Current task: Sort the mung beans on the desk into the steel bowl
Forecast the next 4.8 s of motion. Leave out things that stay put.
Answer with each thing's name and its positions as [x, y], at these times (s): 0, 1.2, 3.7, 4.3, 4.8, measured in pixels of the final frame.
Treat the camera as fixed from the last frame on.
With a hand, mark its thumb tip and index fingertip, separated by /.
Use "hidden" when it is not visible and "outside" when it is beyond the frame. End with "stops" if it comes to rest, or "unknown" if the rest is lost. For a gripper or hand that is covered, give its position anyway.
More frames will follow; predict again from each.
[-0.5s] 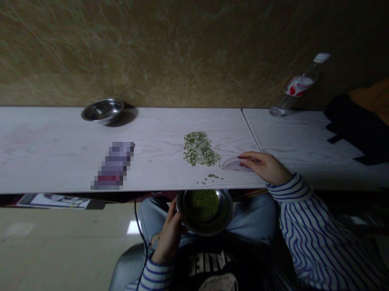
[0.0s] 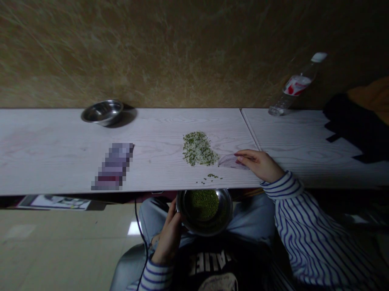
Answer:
steel bowl of mung beans: hidden [204, 211] [199, 214] [197, 210] [194, 209]
clear plastic protractor: [232, 162] [226, 175] [231, 168] [224, 144] [203, 123]
right hand: [239, 158]/[234, 157] [230, 173]/[228, 168] [232, 167]/[230, 159] [224, 141]/[221, 137] [203, 120]/[201, 118]

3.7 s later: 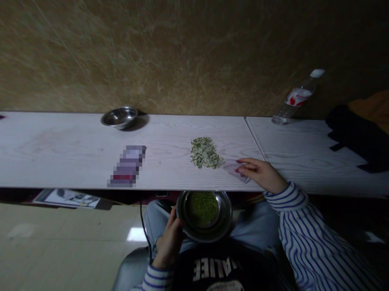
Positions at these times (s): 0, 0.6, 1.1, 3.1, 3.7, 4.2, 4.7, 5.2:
clear plastic protractor: [236, 171] [229, 148] [210, 129] [201, 146] [203, 155] [211, 157] [210, 161] [225, 169]
left hand: [185, 217]/[181, 200] [184, 212]/[180, 197] [180, 209]/[177, 196] unknown
right hand: [237, 169]/[235, 163] [229, 146]/[226, 143] [209, 126]/[207, 125] [202, 143]/[196, 144] [206, 152]/[200, 152] [214, 154]/[208, 151] [215, 159]/[209, 156] [230, 168]/[223, 165]

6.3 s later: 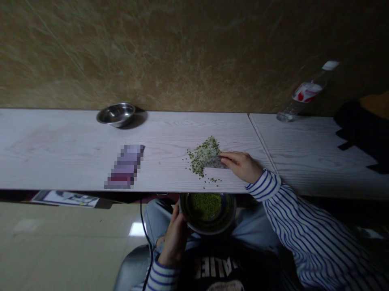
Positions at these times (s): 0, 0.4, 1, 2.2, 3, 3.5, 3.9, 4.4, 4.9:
clear plastic protractor: [217, 162] [225, 172] [225, 176] [218, 174] [218, 168] [213, 175] [218, 176] [219, 178] [216, 176]
right hand: [223, 160]/[217, 157] [232, 170]/[226, 168] [234, 175]/[227, 172] [226, 172]/[220, 169] [225, 168]/[220, 164] [221, 172]/[216, 168] [226, 173]/[220, 171] [227, 177]/[221, 173] [225, 174]/[219, 171]

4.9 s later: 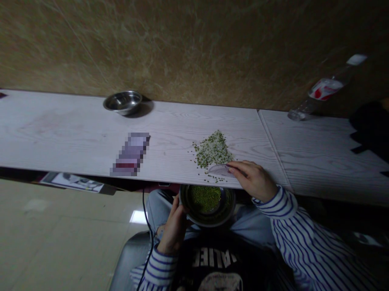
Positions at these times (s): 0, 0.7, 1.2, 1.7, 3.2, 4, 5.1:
steel bowl of mung beans: [207, 205] [207, 204] [206, 204] [205, 205] [200, 204] stops
clear plastic protractor: [222, 170] [219, 169] [218, 166] [216, 165] [206, 159] [208, 167] [206, 168]
left hand: [189, 205]/[186, 189] [188, 206]/[185, 189] [188, 205]/[184, 190] [186, 207]/[183, 190] [181, 207]/[178, 190] stops
right hand: [231, 169]/[225, 165] [228, 167]/[222, 164] [224, 165]/[218, 162] [222, 164]/[217, 160] [212, 159]/[207, 155] [216, 164]/[209, 162] [214, 165]/[207, 163]

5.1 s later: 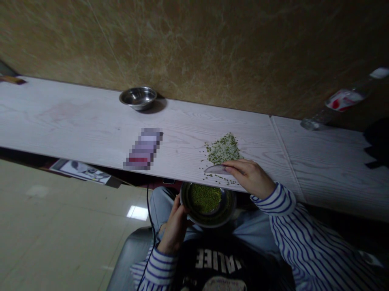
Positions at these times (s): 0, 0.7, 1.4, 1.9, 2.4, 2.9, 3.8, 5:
steel bowl of mung beans: [208, 204] [208, 204] [209, 205] [208, 205] [208, 204] [208, 204] [205, 203] [200, 202]
clear plastic protractor: [219, 170] [219, 169] [217, 169] [220, 168] [220, 168] [225, 164] [210, 143] [196, 141]
pile of mung beans mixed with rice: [224, 150] [224, 150] [224, 150] [224, 150] [225, 149] [225, 149] [217, 158] [217, 158]
left hand: [189, 206]/[187, 190] [189, 206]/[186, 190] [190, 206]/[188, 189] [189, 206]/[187, 190] [190, 207]/[187, 190] [190, 206]/[187, 189] [186, 206]/[183, 188] [181, 208]/[178, 190]
right hand: [227, 167]/[220, 165] [226, 167]/[220, 163] [224, 168]/[218, 164] [228, 167]/[222, 162] [226, 166]/[221, 161] [231, 165]/[226, 159] [215, 144]/[212, 141] [199, 140]/[196, 138]

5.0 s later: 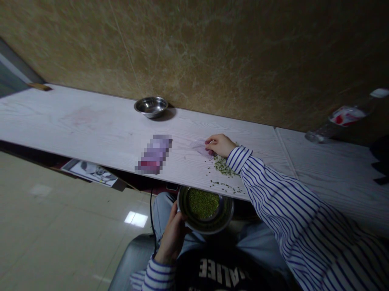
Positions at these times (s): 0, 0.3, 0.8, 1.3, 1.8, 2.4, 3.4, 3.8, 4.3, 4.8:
steel bowl of mung beans: [205, 209] [207, 210] [205, 210] [208, 211] [213, 213] [218, 215] [221, 218] [225, 219] stops
clear plastic protractor: [203, 149] [199, 155] [193, 160] [198, 171] [204, 177] [209, 184] [234, 178] [234, 187] [246, 184] [276, 183]
left hand: [187, 214]/[184, 196] [189, 213]/[186, 196] [187, 214]/[184, 196] [191, 215]/[188, 197] [194, 216]/[191, 197] [200, 217]/[196, 196] [204, 216]/[199, 197] [208, 216]/[203, 197] [206, 220]/[200, 201] [209, 221]/[204, 203]
right hand: [206, 148]/[204, 146] [203, 152]/[199, 151] [195, 156]/[189, 156] [200, 165]/[195, 166] [205, 173]/[200, 173] [211, 180]/[206, 181] [238, 174]/[230, 171] [239, 185]/[231, 183] [251, 181]/[244, 177] [281, 182]/[274, 177]

